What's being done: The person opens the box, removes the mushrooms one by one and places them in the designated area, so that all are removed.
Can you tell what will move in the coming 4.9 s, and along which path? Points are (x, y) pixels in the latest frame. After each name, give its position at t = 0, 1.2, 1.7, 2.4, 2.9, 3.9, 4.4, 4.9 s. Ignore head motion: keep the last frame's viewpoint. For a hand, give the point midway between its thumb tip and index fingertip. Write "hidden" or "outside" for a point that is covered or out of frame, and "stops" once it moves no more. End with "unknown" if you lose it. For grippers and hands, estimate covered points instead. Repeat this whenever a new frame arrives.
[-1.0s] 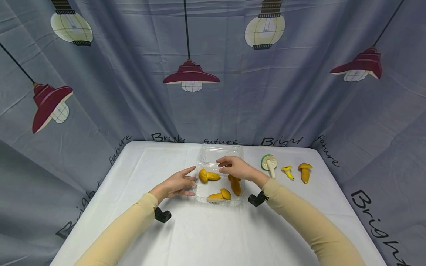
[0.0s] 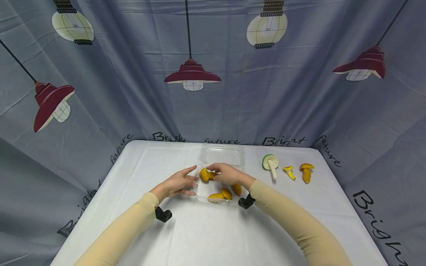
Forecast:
yellow-brown mushroom: (209, 176) (207, 181) (206, 181) (206, 184) (206, 184) (207, 180) (213, 169) (230, 162)
right hand: (214, 174) (213, 174) (210, 175) (208, 178) (207, 179) (208, 174) (215, 163) (233, 155)

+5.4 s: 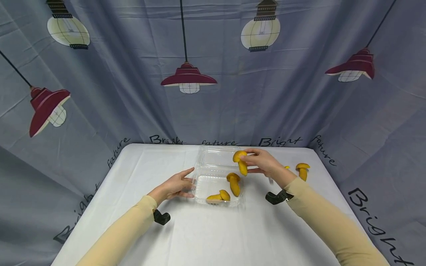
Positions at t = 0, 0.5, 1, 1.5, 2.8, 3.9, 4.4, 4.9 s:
yellow-brown mushroom: (242, 163) (255, 167) (264, 174) (271, 187) (274, 200) stops
right hand: (245, 156) (259, 158) (270, 165) (275, 178) (280, 192) (280, 194) (281, 194) (284, 193)

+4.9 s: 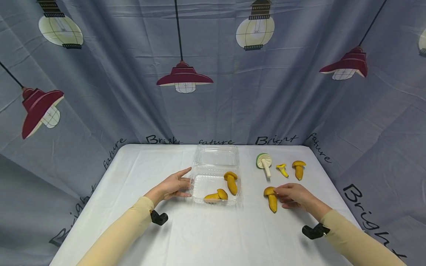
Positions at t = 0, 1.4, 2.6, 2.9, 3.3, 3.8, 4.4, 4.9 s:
right hand: (281, 191) (275, 172) (230, 173) (224, 178) (222, 183) (221, 190) (222, 194) (219, 188)

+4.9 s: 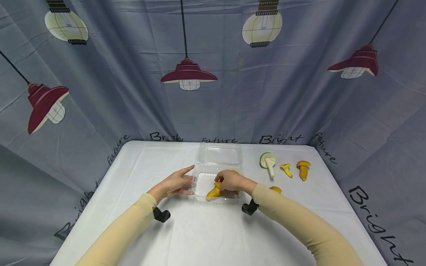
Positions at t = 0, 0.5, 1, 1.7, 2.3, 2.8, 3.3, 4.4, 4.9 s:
yellow-brown mushroom: (216, 191) (215, 187) (216, 187) (215, 189) (214, 190) (213, 189) (211, 189) (214, 181) (224, 171)
right hand: (222, 187) (216, 181) (216, 179) (222, 183) (218, 187) (218, 187) (213, 185) (214, 176) (225, 165)

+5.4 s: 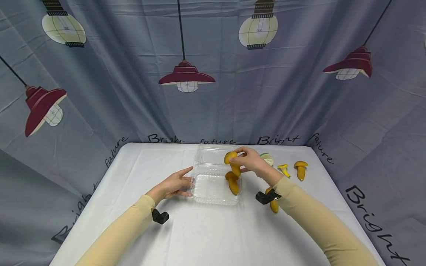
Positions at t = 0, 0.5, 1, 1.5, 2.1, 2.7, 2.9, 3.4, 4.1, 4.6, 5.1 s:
yellow-brown mushroom: (234, 164) (250, 159) (268, 160) (283, 164) (290, 170) (295, 184) (295, 187) (294, 195) (294, 199) stops
right hand: (236, 157) (253, 152) (272, 152) (287, 156) (295, 163) (301, 176) (301, 179) (300, 187) (300, 193) stops

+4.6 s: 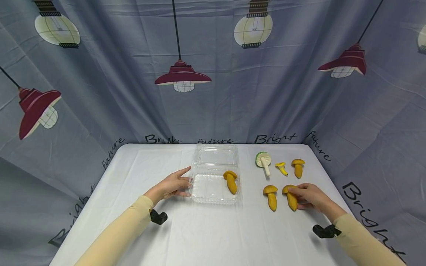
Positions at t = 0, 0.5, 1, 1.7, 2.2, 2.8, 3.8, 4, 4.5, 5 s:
right hand: (296, 190) (296, 191) (296, 191) (301, 189) (305, 183) (300, 174) (262, 164) (255, 164) (241, 165) (235, 163)

